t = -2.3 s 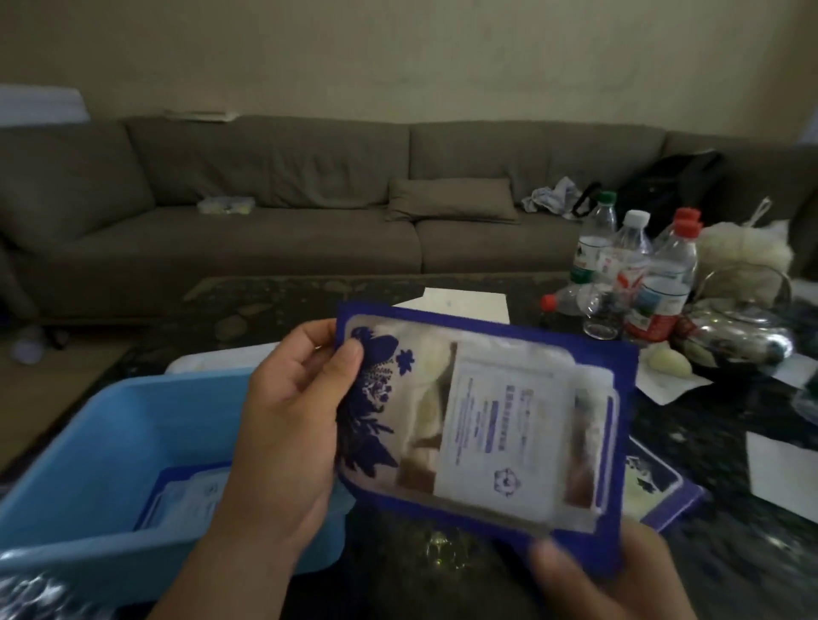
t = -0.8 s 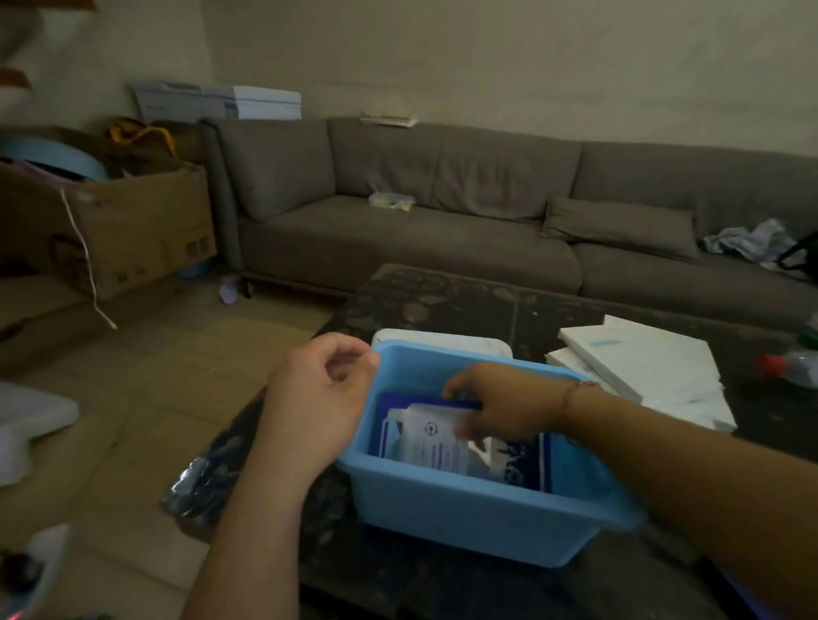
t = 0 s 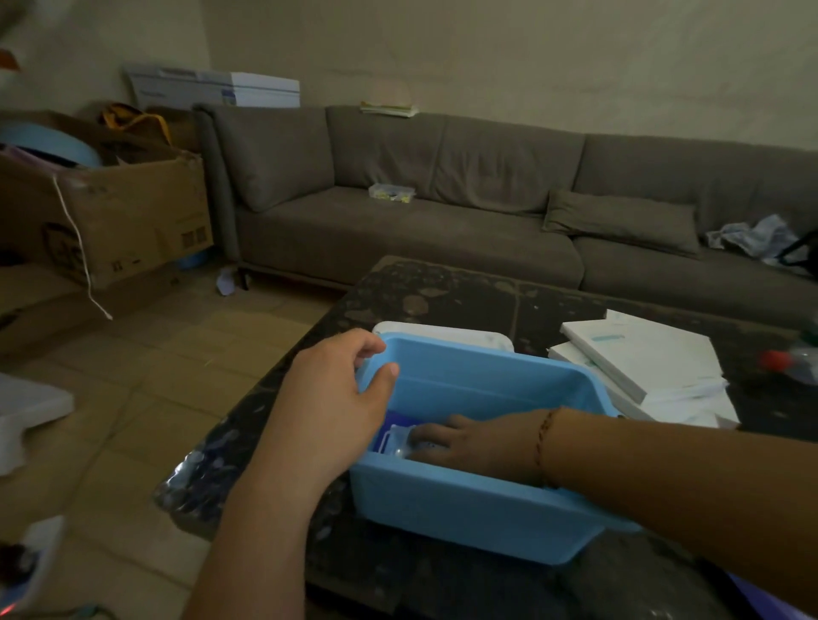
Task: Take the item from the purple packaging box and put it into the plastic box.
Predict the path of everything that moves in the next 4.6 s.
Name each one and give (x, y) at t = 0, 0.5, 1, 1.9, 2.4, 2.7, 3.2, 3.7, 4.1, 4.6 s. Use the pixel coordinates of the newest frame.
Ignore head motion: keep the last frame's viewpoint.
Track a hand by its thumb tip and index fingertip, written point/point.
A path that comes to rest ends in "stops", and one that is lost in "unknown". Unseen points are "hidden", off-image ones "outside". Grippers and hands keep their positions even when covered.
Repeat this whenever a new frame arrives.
purple-edged face mask sachet: (403, 437) (420, 450) (420, 450) (420, 450) (420, 450) (420, 450) (420, 450) (420, 450) (420, 450) hidden
purple-edged face mask sachet: hidden hidden hidden outside outside outside (809, 473) (577, 353) (512, 369) (460, 443)
purple packaging box: (773, 603) (773, 603) outside outside outside outside stops
left hand: (394, 356)/(385, 328) (703, 421)/(686, 406) outside outside outside (802, 422)/(795, 408) (656, 363)/(640, 382) (510, 314)/(517, 297) (368, 314)/(381, 324) (381, 356)/(375, 336)
right hand: (461, 484)/(398, 453) (722, 436)/(707, 404) outside outside outside outside outside/(794, 399) (578, 356)/(557, 325) (516, 328)/(503, 326) (450, 437)/(443, 413)

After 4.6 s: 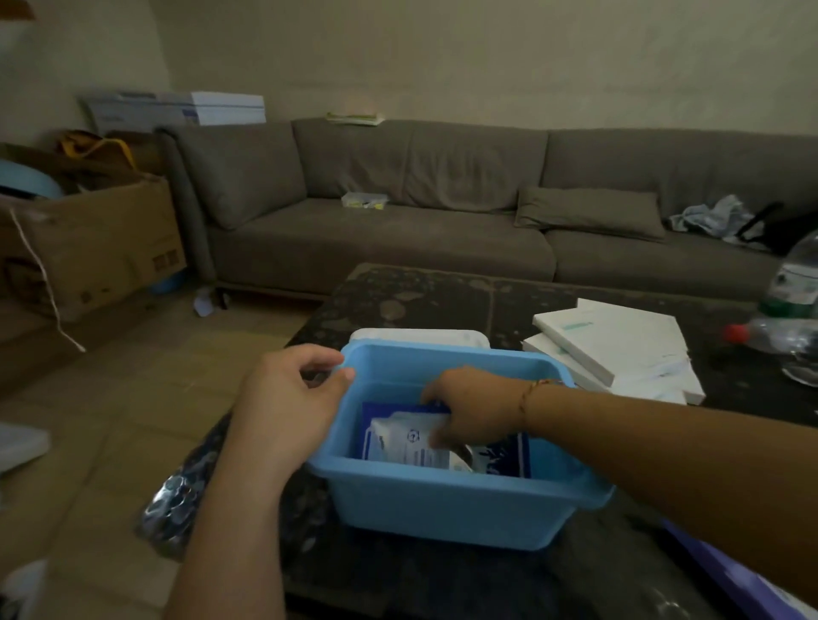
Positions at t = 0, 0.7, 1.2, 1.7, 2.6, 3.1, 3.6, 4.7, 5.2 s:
purple-edged face mask sachet: (435, 441) (395, 443) (558, 460) stops
purple packaging box: (741, 582) (741, 582) outside outside outside outside outside outside outside
left hand: (349, 363)/(344, 344) (358, 351)/(359, 344) (591, 340)/(591, 339) outside outside outside/(809, 459) (771, 462)/(817, 460) outside (803, 505)/(789, 447)
right hand: (427, 435)/(420, 413) (447, 478)/(397, 455) outside/(739, 531) outside outside outside outside outside (766, 434)/(772, 413)

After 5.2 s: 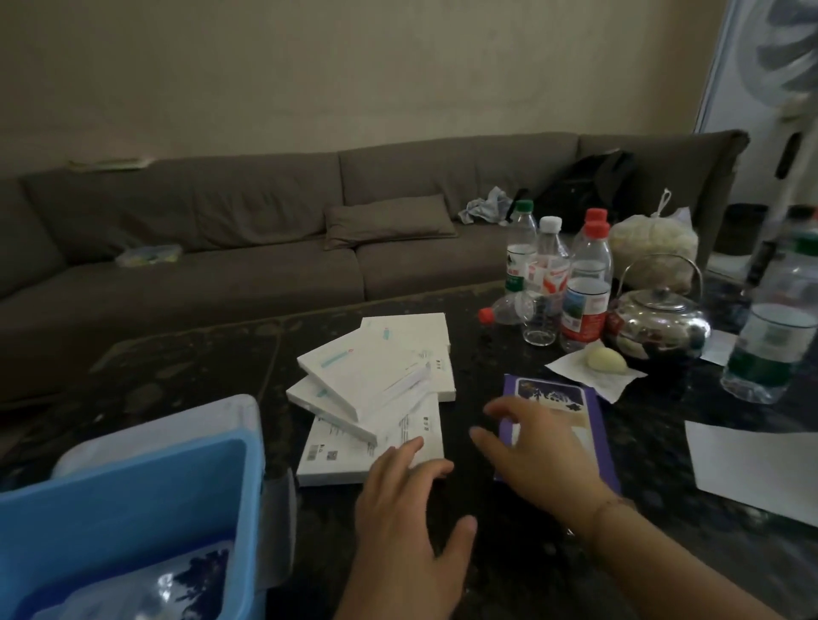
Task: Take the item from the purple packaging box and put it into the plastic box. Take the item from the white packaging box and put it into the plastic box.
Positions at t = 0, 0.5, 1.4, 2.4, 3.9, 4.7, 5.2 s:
white packaging box: (363, 371) (368, 370) (469, 515) (469, 542) (477, 537) (441, 591) (487, 565)
left hand: (480, 504)/(465, 448) (448, 475)/(429, 430) (453, 532)/(462, 462) (458, 482)/(413, 413) (431, 443)/(434, 452) (401, 443)/(435, 468) (420, 439)/(428, 394)
right hand: (468, 429)/(477, 402) (400, 359)/(422, 378) (479, 461)/(476, 430) (466, 484)/(463, 477) (491, 470)/(484, 410) (506, 542)/(491, 479) (538, 454)/(541, 506)

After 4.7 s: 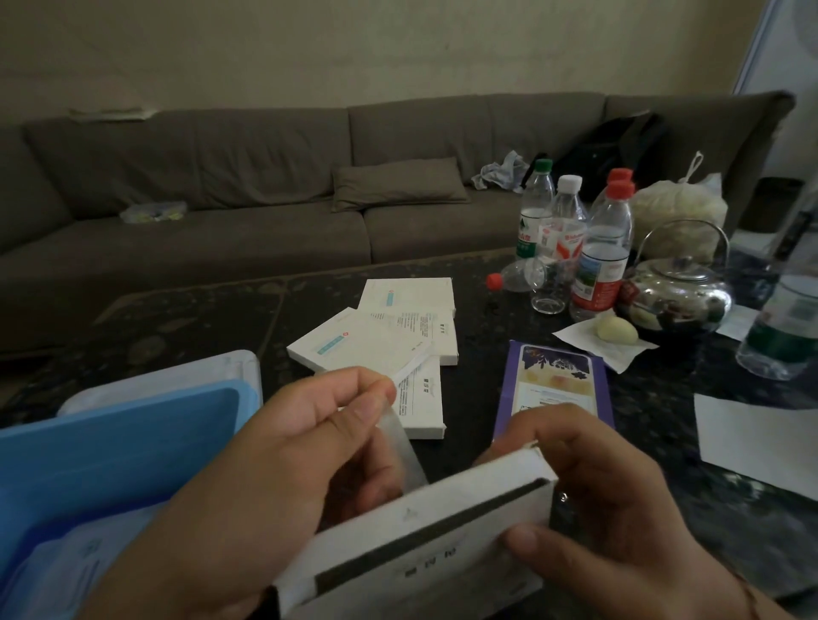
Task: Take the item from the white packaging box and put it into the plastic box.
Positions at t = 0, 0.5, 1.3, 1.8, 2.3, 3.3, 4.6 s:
white packaging box: (428, 543) (470, 519) (415, 490) (447, 521) (468, 508) (457, 513) (457, 513)
white sachet with teal label: hidden hidden hidden hidden outside (193, 414) (154, 524)
left hand: (392, 391)/(429, 421) (415, 391)/(426, 347) (424, 499)/(454, 500) (402, 559)/(425, 572) outside outside outside
right hand: (500, 499)/(488, 436) (542, 408)/(540, 467) (459, 522)/(429, 548) outside outside (49, 422)/outside (114, 597)/(17, 600)

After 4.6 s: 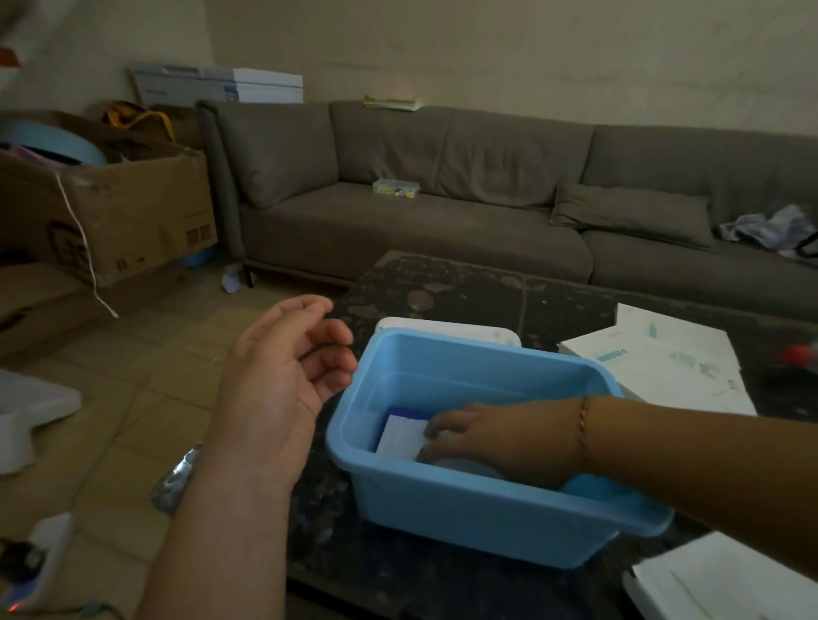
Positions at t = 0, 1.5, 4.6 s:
white packaging box: (722, 582) hidden (758, 592)
white sachet with teal label: (415, 441) (461, 451) (461, 451)

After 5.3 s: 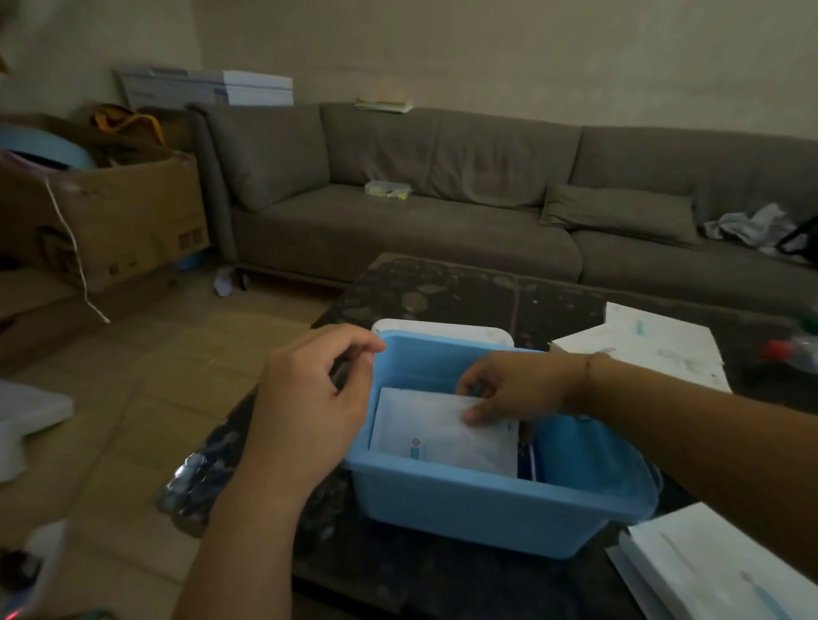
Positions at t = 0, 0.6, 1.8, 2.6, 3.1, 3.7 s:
white packaging box: (722, 569) (722, 569) outside outside outside outside
white sachet with teal label: (630, 578) (630, 578) (676, 603) outside (805, 541) (494, 383)
left hand: (370, 351)/(386, 342) (381, 354)/(397, 348) outside outside outside (399, 335)/(409, 313)
right hand: (459, 418)/(456, 415) (466, 476)/(444, 432) outside outside outside/(778, 470) (566, 361)/(548, 337)

